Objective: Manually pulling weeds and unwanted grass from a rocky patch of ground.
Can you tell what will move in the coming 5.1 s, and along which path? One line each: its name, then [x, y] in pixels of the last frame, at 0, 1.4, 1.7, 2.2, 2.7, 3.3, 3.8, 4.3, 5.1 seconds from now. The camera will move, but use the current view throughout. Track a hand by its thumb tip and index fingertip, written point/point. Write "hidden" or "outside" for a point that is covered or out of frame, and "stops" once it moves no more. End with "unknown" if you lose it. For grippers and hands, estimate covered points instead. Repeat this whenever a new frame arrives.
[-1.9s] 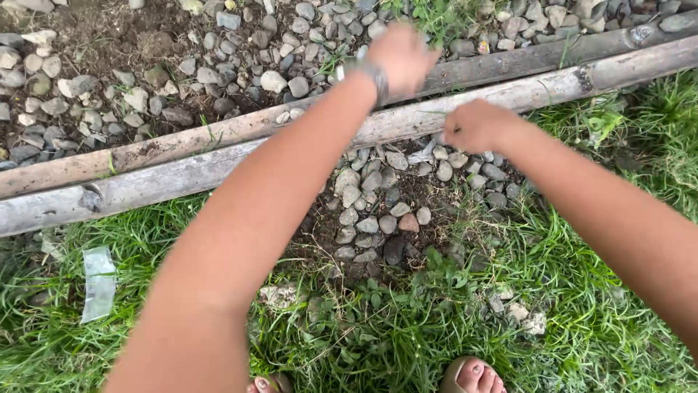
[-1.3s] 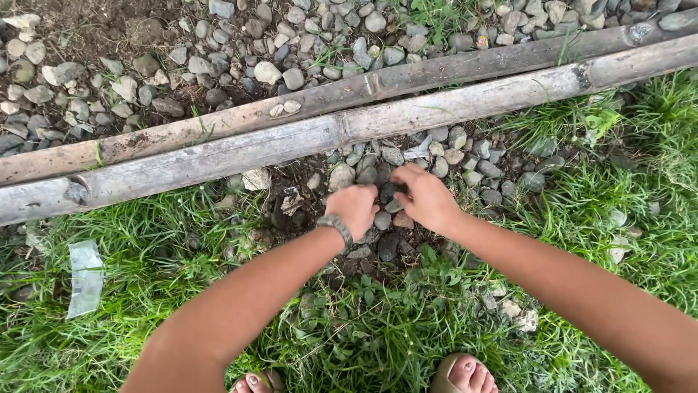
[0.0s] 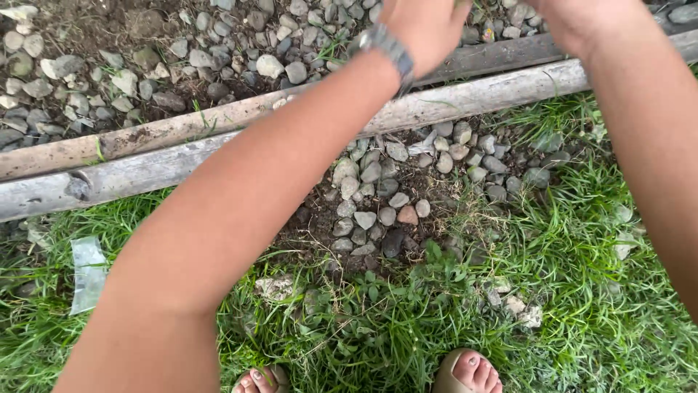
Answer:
broad-leaved weed clump: [369, 303] [378, 300] [371, 286] [383, 271] [368, 276] [362, 292] [366, 291] [365, 280] [366, 278]
left hand: [461, 13]/[450, 8] [366, 308]/[351, 310] [359, 292]/[351, 275] [363, 285]/[354, 274] [358, 285]/[351, 271] [354, 285]/[355, 272] [344, 298]/[350, 286] [352, 292]/[350, 265] [361, 281]/[355, 273]
right hand: outside [384, 294]/[379, 287] [379, 274]/[387, 273] [388, 273]/[398, 269] [376, 275]/[395, 260] [374, 282]/[378, 272] [373, 287]/[384, 268] [378, 277]/[377, 258] [382, 299]/[382, 274]

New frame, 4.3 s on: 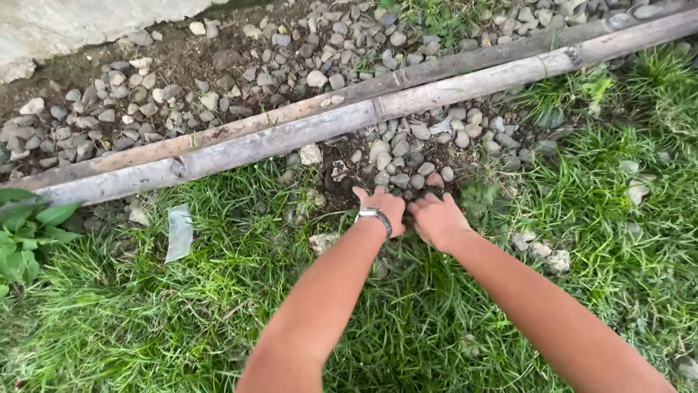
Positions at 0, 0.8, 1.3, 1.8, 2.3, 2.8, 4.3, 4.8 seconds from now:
broad-leaved weed clump: [407, 231] [408, 230] [424, 234] [435, 230] [425, 222] [452, 221] [494, 190] [468, 197]
left hand: [398, 236]/[394, 218] [404, 229]/[399, 223] [427, 233]/[423, 236] [442, 239]/[425, 235] [428, 226]/[419, 244] [429, 230]/[419, 244] [466, 228]/[447, 213] [392, 186]/[416, 203]
right hand: [418, 227]/[416, 212] [423, 246]/[421, 225] [434, 242]/[413, 218] [459, 252]/[445, 215] [448, 229]/[453, 228] [450, 232]/[447, 229] [477, 235]/[458, 215] [456, 227]/[468, 194]

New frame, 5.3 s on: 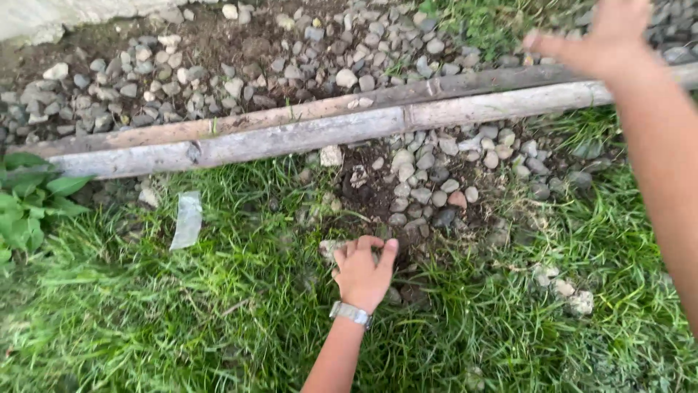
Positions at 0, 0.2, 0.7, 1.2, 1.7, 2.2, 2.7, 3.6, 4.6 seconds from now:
grass tuft with roots: hidden [299, 229] [299, 229] [299, 229] [299, 229] [299, 229] [293, 235] [277, 235] [279, 224]
left hand: [395, 244]/[381, 241] [422, 276]/[381, 247] [391, 252]/[379, 251] [354, 240]/[353, 241] [323, 256]/[319, 252] [290, 229]/[286, 231] [313, 228]/[302, 242] [308, 228]/[294, 256] [309, 231]/[303, 245]
right hand: [510, 75]/[555, 16] [441, 196]/[439, 156] [421, 255]/[413, 248] [385, 230]/[377, 227] [391, 228]/[393, 231] [394, 245]/[393, 246] [387, 254]/[384, 251] [352, 235]/[342, 231] [345, 218]/[343, 216]

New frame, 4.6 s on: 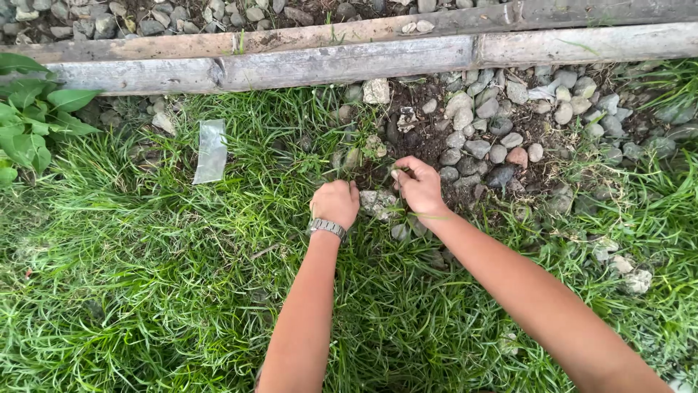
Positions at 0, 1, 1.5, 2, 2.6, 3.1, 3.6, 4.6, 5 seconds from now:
grass tuft with roots: [344, 177] [345, 176] [499, 246] [493, 283] [563, 80] hidden hidden hidden hidden
small bunch of grass blades: hidden hidden hidden hidden hidden hidden [383, 195] [388, 195] [362, 167]
left hand: [354, 183]/[345, 197] [329, 143]/[319, 179] [383, 183]/[406, 160] [439, 209]/[453, 214] [578, 48]/[569, 46] [507, 90]/[503, 94] [421, 222]/[396, 230] [396, 208]/[382, 208] [375, 177]/[358, 178]
right hand: [395, 172]/[392, 169] [407, 175]/[408, 179] [452, 213]/[449, 217] [447, 242]/[449, 233] [458, 300]/[462, 291] [475, 260]/[470, 233] [448, 246]/[454, 232] [423, 234]/[412, 218] [419, 237]/[413, 229]

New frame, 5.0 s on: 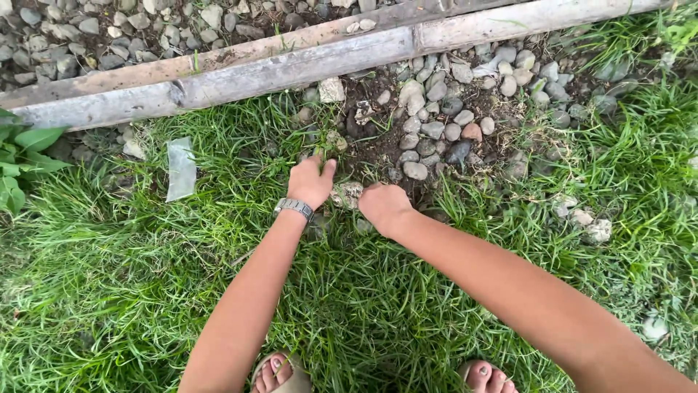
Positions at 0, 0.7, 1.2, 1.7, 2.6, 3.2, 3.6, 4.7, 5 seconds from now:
small bunch of grass blades: [324, 155] [357, 173] [365, 172] [376, 166] [379, 171] [400, 187] [428, 188] hidden hidden
left hand: [336, 162]/[321, 166] [346, 179]/[346, 181] [367, 176]/[359, 182] [381, 165]/[364, 166] [379, 174]/[372, 179] [414, 191]/[415, 203] [444, 204]/[428, 203] [332, 168]/[329, 166] [352, 194]/[345, 192]
right hand: [385, 214]/[379, 208] [377, 218]/[383, 217] [383, 253]/[395, 252] [406, 257]/[415, 255] [416, 257]/[426, 254] [420, 189]/[408, 190] [435, 173]/[422, 175] [476, 55]/[481, 64] [440, 59]/[445, 49]

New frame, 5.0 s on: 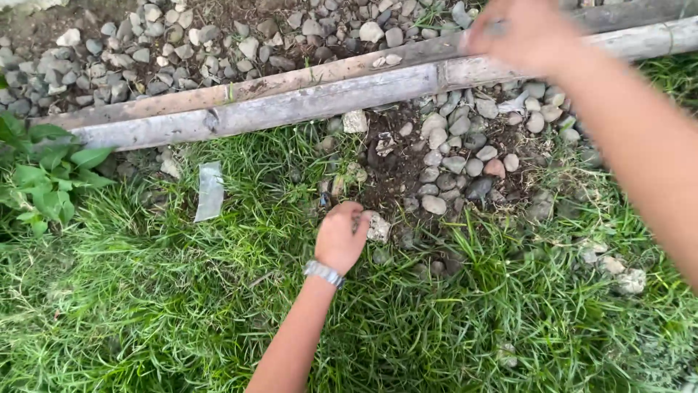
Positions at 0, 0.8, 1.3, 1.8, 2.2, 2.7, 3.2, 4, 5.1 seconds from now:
long green grass clump: [471, 240] [471, 240] [471, 240] [471, 240] [471, 240] [467, 261] [496, 239] [511, 256] [469, 213]
oval grey stone: [433, 204] [418, 194] [429, 219] [422, 229] [422, 229] [422, 229] [422, 229] [422, 229] hidden
left hand: [366, 214]/[360, 211] [399, 219]/[391, 225] [367, 219]/[368, 230] [370, 213]/[374, 226] [373, 222]/[373, 229] [430, 249]/[420, 228] [497, 265]/[492, 259] [501, 260]/[487, 256] [455, 203]/[450, 207]
right hand: [455, 86]/[460, 76] [422, 217]/[411, 210] [417, 275]/[412, 234] [383, 307]/[373, 275] [377, 290]/[375, 285] [481, 284]/[461, 279] [502, 225]/[508, 216] [503, 230]/[515, 220] [480, 271]/[493, 246]

